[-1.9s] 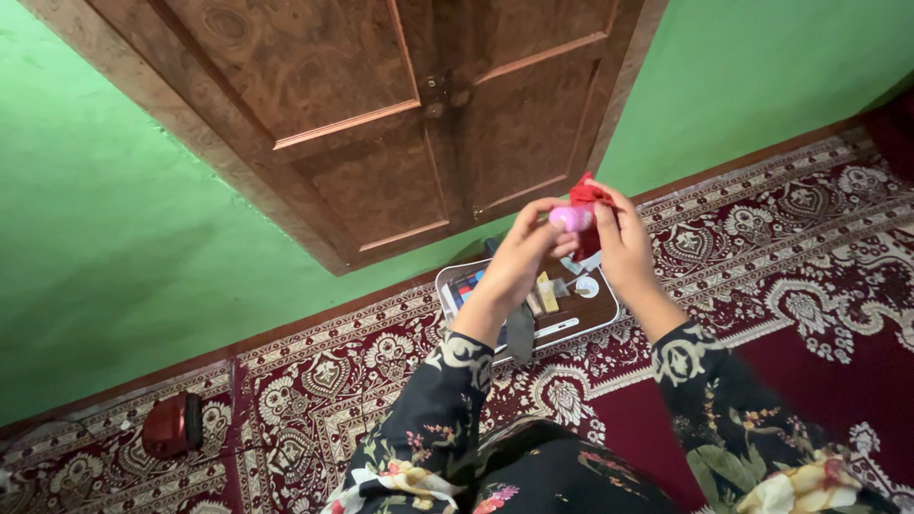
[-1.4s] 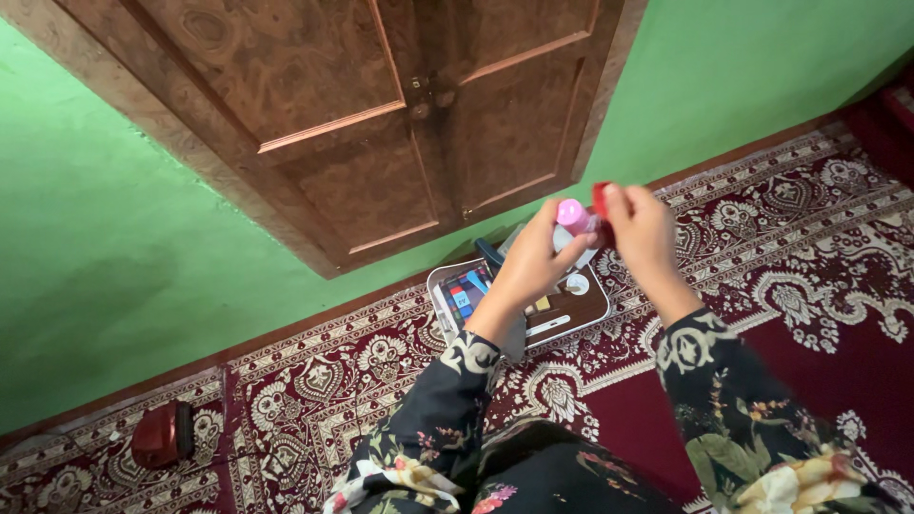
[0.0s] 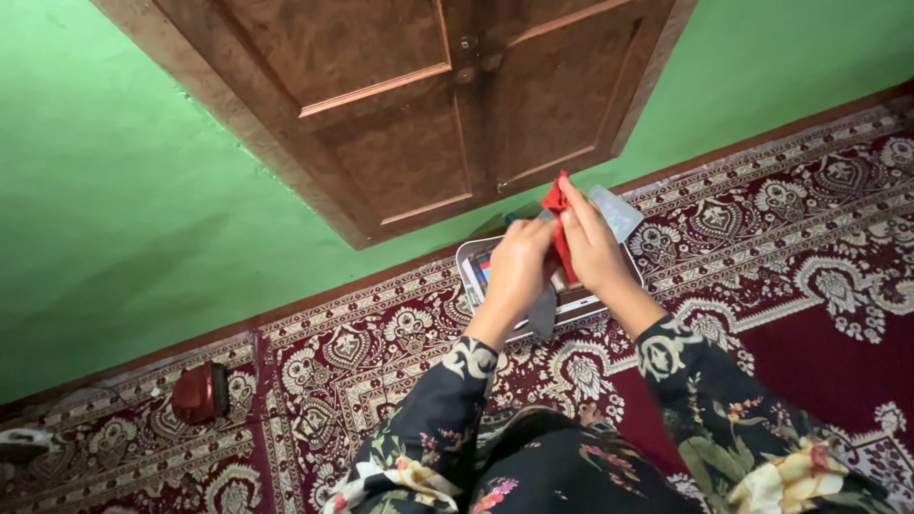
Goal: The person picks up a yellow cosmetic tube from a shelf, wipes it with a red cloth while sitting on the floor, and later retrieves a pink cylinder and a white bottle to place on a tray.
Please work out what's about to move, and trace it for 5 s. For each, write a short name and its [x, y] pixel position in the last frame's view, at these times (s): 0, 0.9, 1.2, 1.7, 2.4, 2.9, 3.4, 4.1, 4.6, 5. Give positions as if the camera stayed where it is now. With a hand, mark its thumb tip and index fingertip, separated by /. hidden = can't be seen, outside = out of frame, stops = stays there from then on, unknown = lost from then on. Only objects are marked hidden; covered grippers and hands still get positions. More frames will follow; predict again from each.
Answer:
pink cylindrical container: hidden [535, 221] [548, 215] [581, 239] [621, 232] [645, 241] [724, 261] outside outside outside
red cloth: [560, 221] [550, 237] [574, 228] [620, 257] [638, 242] [709, 250] [775, 296] outside outside outside
left hand: [551, 257]/[556, 226] [544, 230]/[543, 205] [560, 220]/[561, 204] [590, 249]/[591, 223] [625, 223]/[634, 211] [662, 255]/[662, 233] [723, 260]/[737, 252] outside outside outside
right hand: [564, 212]/[562, 179] [557, 262]/[562, 230] [590, 234]/[594, 217] [635, 242]/[625, 241] [640, 243]/[627, 248] [699, 247]/[702, 240] [810, 298]/[800, 301] outside outside outside

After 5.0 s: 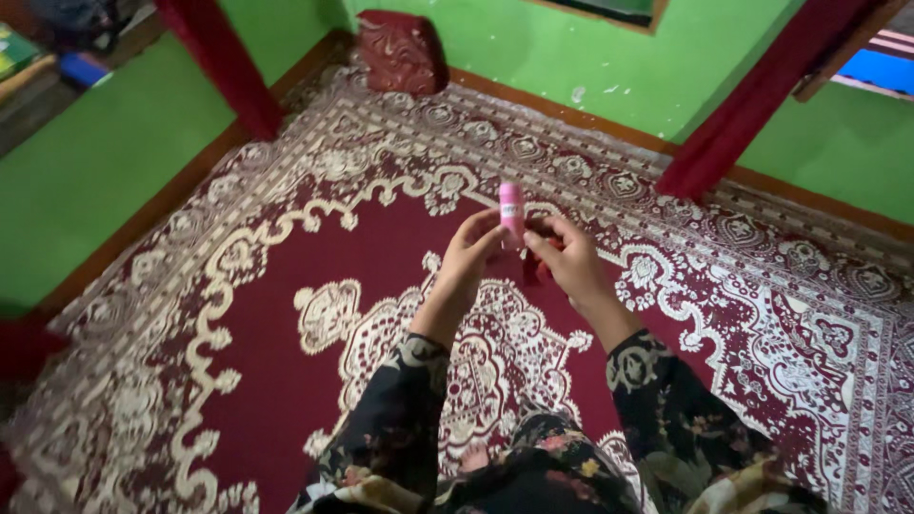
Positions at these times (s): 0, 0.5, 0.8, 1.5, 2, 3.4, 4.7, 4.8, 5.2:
pink cylindrical container: [511, 213] [525, 167] [504, 157] [513, 87] [575, 44] [650, 20] hidden hidden hidden
red cloth: [538, 263] [538, 201] [516, 184] [519, 138] [552, 104] [599, 107] [585, 192] [585, 206] [613, 311]
left hand: [501, 227]/[503, 211] [513, 182]/[514, 169] [488, 180]/[493, 169] [512, 105]/[507, 90] [570, 58]/[570, 48] [626, 45]/[636, 15] [594, 195]/[595, 200] [598, 213]/[599, 219] [632, 317]/[633, 325]
right hand: [531, 235]/[527, 224] [520, 177]/[526, 174] [503, 163]/[511, 162] [515, 112]/[524, 99] [561, 85]/[581, 56] [615, 89]/[643, 84] [591, 187]/[595, 198] [592, 199]/[595, 210] [601, 308]/[606, 320]

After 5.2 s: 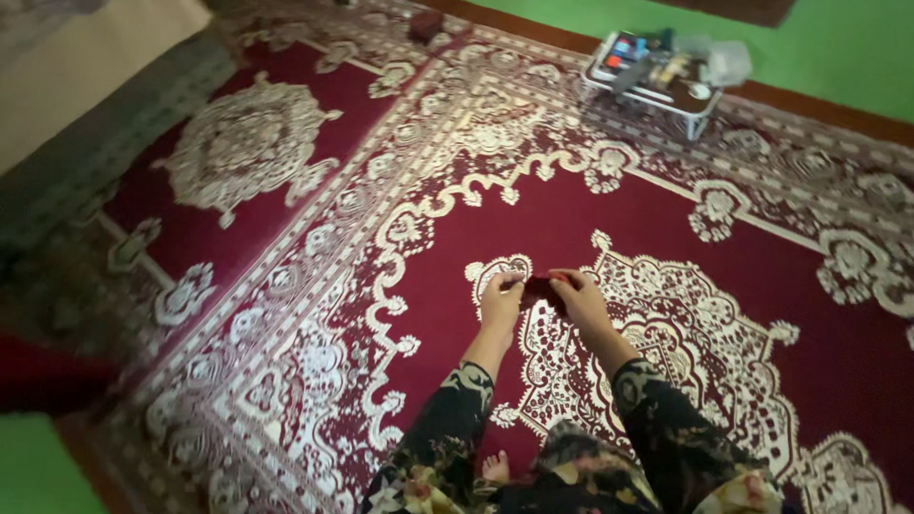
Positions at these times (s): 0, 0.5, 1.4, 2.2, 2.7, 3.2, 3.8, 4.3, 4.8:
red cloth: [538, 288] [552, 196] [588, 68] [617, 89] [643, 107] [662, 76] [691, 28] outside outside
small clear bottle with green cap: hidden [689, 70] [689, 70] [689, 70] [689, 70] [697, 82] [695, 17] outside outside
left hand: [521, 284]/[521, 278] [536, 196]/[539, 190] [570, 68]/[576, 69] [603, 56]/[610, 67] [633, 67]/[639, 85] [645, 83]/[650, 94] [693, 9]/[700, 18] outside outside
right hand: [556, 281]/[549, 277] [564, 192]/[559, 186] [593, 67]/[590, 63] [629, 88]/[626, 86] [657, 101]/[659, 103] [687, 90]/[705, 83] [707, 14]/[711, 20] outside outside

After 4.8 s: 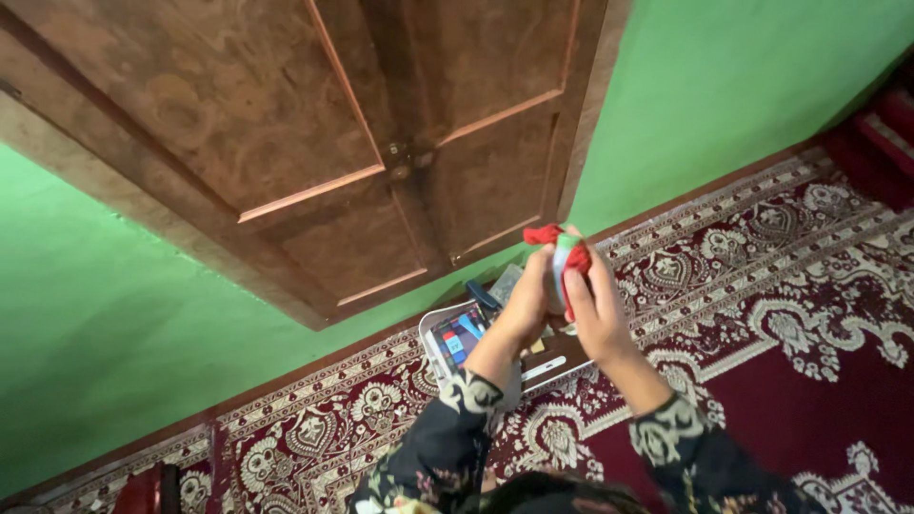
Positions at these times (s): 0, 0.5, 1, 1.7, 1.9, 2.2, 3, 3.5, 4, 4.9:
red cloth: [571, 260] [569, 268] [577, 284] [579, 266] [586, 282] [585, 272] [599, 279] [607, 283] [625, 285] [640, 294]
small clear bottle with green cap: [563, 266] [558, 256] [558, 268] [564, 270] [572, 269] [569, 262] [581, 270] [595, 263] [607, 287] [615, 312]
left hand: [547, 246]/[582, 272] [540, 231]/[569, 256] [545, 247]/[580, 251] [558, 255]/[586, 263] [561, 250]/[571, 258] [549, 247]/[576, 248] [579, 266]/[586, 257] [589, 257]/[593, 250] [583, 266]/[605, 264] [598, 313]/[615, 287]
right hand: [579, 274]/[574, 246] [560, 275]/[571, 251] [578, 298]/[584, 278] [580, 285]/[587, 256] [581, 294]/[587, 269] [580, 292]/[595, 257] [596, 279]/[599, 251] [609, 275]/[605, 253] [636, 277]/[626, 259] [635, 279]/[616, 295]

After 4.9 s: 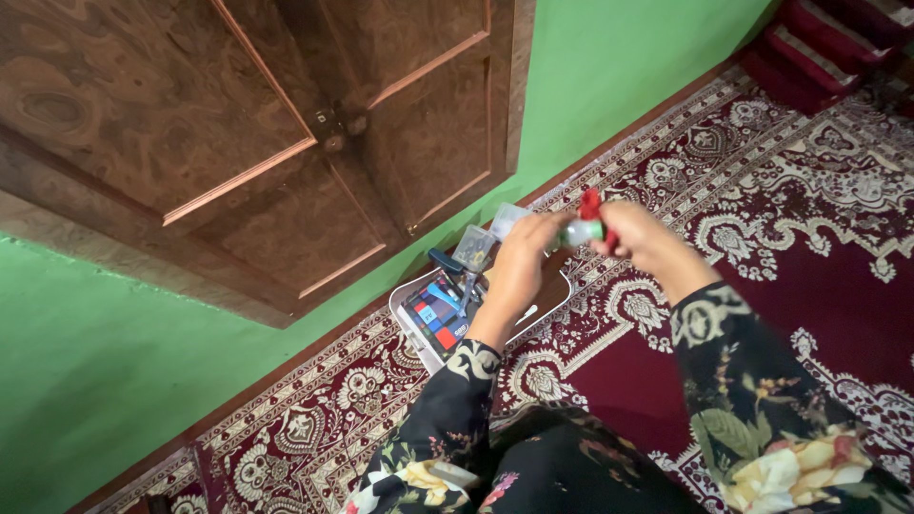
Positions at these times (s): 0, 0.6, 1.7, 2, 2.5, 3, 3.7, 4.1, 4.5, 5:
red cloth: [597, 220] [572, 224] [576, 198] [576, 199] [585, 211] [569, 203] [514, 247] [511, 226] [530, 216] [518, 235]
small clear bottle with green cap: [573, 234] [548, 233] [541, 205] [549, 202] [566, 211] [544, 211] [498, 210] [495, 217] [509, 226] [491, 230]
left hand: [558, 242]/[570, 213] [541, 240]/[550, 212] [552, 217]/[534, 186] [560, 218]/[531, 189] [543, 211]/[549, 208] [526, 200]/[518, 206] [485, 210]/[507, 206] [487, 211]/[504, 207] [500, 221]/[505, 202] [493, 208]/[500, 219]
right hand: [590, 206]/[575, 226] [577, 208]/[573, 236] [564, 198]/[568, 184] [564, 192]/[570, 182] [587, 188]/[566, 180] [570, 209]/[563, 192] [523, 252]/[518, 237] [512, 232]/[508, 219] [520, 222]/[519, 205] [505, 239]/[503, 224]

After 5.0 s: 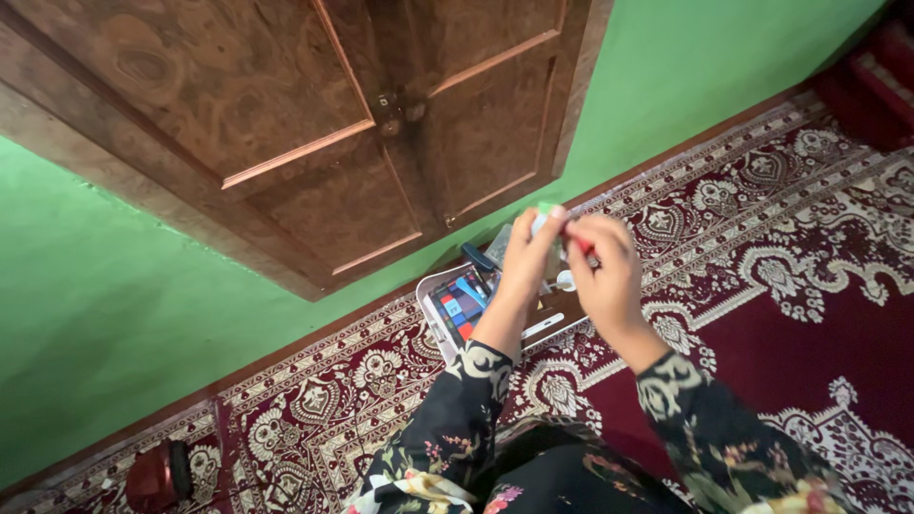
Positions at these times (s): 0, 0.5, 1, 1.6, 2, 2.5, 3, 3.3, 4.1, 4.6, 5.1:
red cloth: [581, 241] [550, 263] [569, 231] [572, 269] [595, 287] [543, 241] [567, 239] [510, 244] [561, 236] [562, 242] [636, 224]
small clear bottle with green cap: [548, 231] [527, 223] [562, 262] [549, 233] [583, 236] [542, 255] [522, 264] [503, 260] [511, 246] [528, 246] [562, 240]
left hand: [555, 211]/[558, 221] [501, 202]/[534, 205] [541, 216]/[561, 225] [540, 205]/[540, 203] [603, 241]/[576, 209] [552, 276]/[541, 225] [536, 282]/[511, 247] [509, 282]/[501, 240] [509, 268]/[508, 223] [523, 266]/[525, 222] [563, 244]/[568, 224]
right hand: [567, 243]/[567, 228] [546, 262]/[543, 248] [562, 234]/[557, 223] [578, 252]/[568, 240] [593, 252]/[576, 256] [554, 252]/[545, 220] [565, 211]/[551, 222] [509, 253]/[498, 217] [545, 231]/[550, 230] [543, 247]/[557, 235] [631, 221]/[637, 204]

